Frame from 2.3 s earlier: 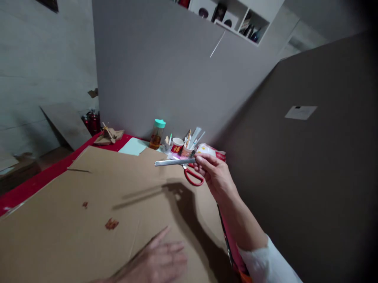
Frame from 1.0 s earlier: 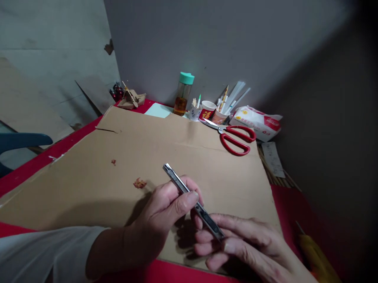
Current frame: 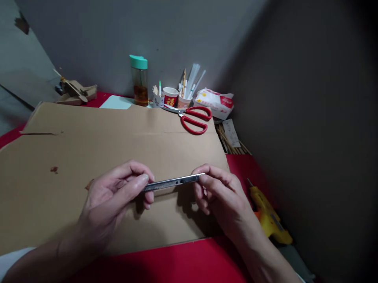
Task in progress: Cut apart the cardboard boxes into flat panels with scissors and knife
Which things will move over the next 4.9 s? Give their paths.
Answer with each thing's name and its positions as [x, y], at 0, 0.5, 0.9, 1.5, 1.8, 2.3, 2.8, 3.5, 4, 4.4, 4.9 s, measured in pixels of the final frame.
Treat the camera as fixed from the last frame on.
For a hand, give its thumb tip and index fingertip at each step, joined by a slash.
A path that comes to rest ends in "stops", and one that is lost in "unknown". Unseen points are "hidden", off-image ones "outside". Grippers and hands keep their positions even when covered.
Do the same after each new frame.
metal snap-off utility knife: [171, 183] [182, 183] [182, 185] [160, 189] [162, 191] [155, 187] [207, 175] outside outside outside outside
flattened brown cardboard box with red flap: [115, 169] [115, 169] [115, 169] [115, 169] [115, 169] [115, 169] [115, 169] [122, 170] [122, 172] [122, 176] [121, 168]
left hand: [149, 174]/[151, 180] [170, 191]/[163, 200] [164, 186]/[155, 190] [165, 185]/[163, 184] [168, 187]/[167, 190] [171, 192]/[171, 194] [183, 232]/[182, 202] [180, 251]/[158, 237] [179, 247]/[161, 245] [185, 263]/[165, 263] [179, 241]/[156, 227]
right hand: [197, 171]/[193, 181] [191, 180]/[187, 181] [195, 176]/[190, 178] [168, 204]/[164, 212] [165, 203]/[170, 218] [170, 194]/[175, 214] [217, 193]/[210, 205] outside outside outside outside

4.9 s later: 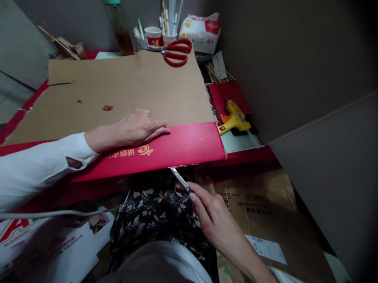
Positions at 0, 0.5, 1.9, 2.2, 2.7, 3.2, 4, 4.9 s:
metal snap-off utility knife: [185, 186] [183, 184] [176, 180] [177, 181] [173, 186] [173, 184] [170, 183] [174, 175]
left hand: [168, 132]/[156, 134] [168, 131]/[155, 136] [168, 129]/[158, 131] [168, 128]/[159, 131] [168, 127]/[162, 130] [165, 121]/[159, 124] [166, 121]/[160, 124] [165, 121]/[163, 119]
right hand: [191, 194]/[178, 190] [186, 192]/[174, 192] [179, 184]/[168, 183] [179, 186]/[171, 191] [177, 191]/[169, 202] [176, 193]/[169, 198] [173, 192]/[165, 195] [173, 195]/[163, 178]

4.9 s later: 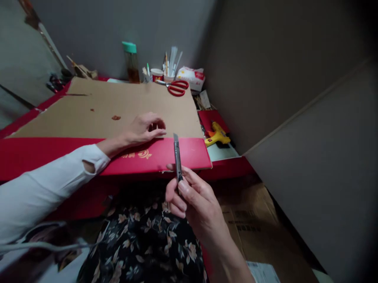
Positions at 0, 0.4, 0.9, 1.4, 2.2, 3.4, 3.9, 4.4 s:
metal snap-off utility knife: [178, 165] [163, 125] [156, 117] [158, 119] [159, 125] [157, 123] [167, 129] [171, 190]
left hand: [167, 132]/[164, 131] [164, 128]/[173, 129] [160, 119]/[164, 128] [161, 113]/[167, 124] [163, 123]/[167, 135] [162, 128]/[165, 136] [165, 125]/[172, 128] [172, 149]/[167, 141]
right hand: [178, 179]/[169, 169] [164, 134]/[160, 139] [157, 128]/[151, 135] [159, 127]/[152, 136] [157, 133]/[151, 143] [158, 131]/[155, 147] [168, 134]/[160, 146] [172, 193]/[174, 217]

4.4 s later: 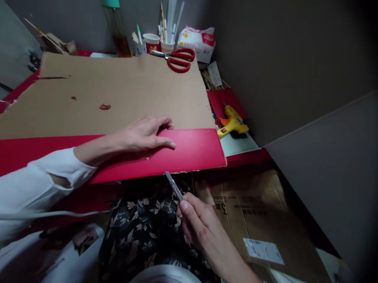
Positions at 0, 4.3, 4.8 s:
metal snap-off utility knife: [178, 193] [220, 179] [201, 183]
right hand: [181, 198]/[183, 223] [221, 185]/[217, 201] [202, 184]/[202, 204]

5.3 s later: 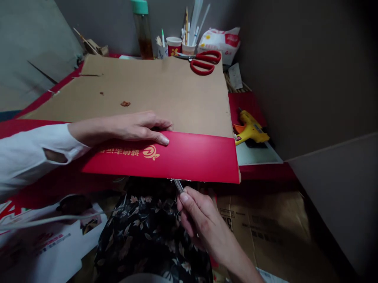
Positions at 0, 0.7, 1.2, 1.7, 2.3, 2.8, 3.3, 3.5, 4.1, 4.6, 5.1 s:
metal snap-off utility knife: [180, 189] [183, 175] [176, 178] [173, 180] [169, 187] [166, 182] [163, 186] [160, 190] [157, 185] [155, 189] [154, 191]
left hand: [169, 140]/[159, 139] [176, 120]/[169, 128] [177, 121]/[170, 127] [176, 120]/[169, 125] stops
right hand: [179, 191]/[178, 213] [181, 177]/[182, 197] [172, 181]/[177, 203] [170, 183]/[172, 205] [166, 188]/[166, 214] [160, 188]/[162, 210] [158, 190]/[158, 213] [157, 193]/[157, 217] [152, 191]/[150, 214] [151, 193]/[149, 216] [150, 196]/[143, 213]

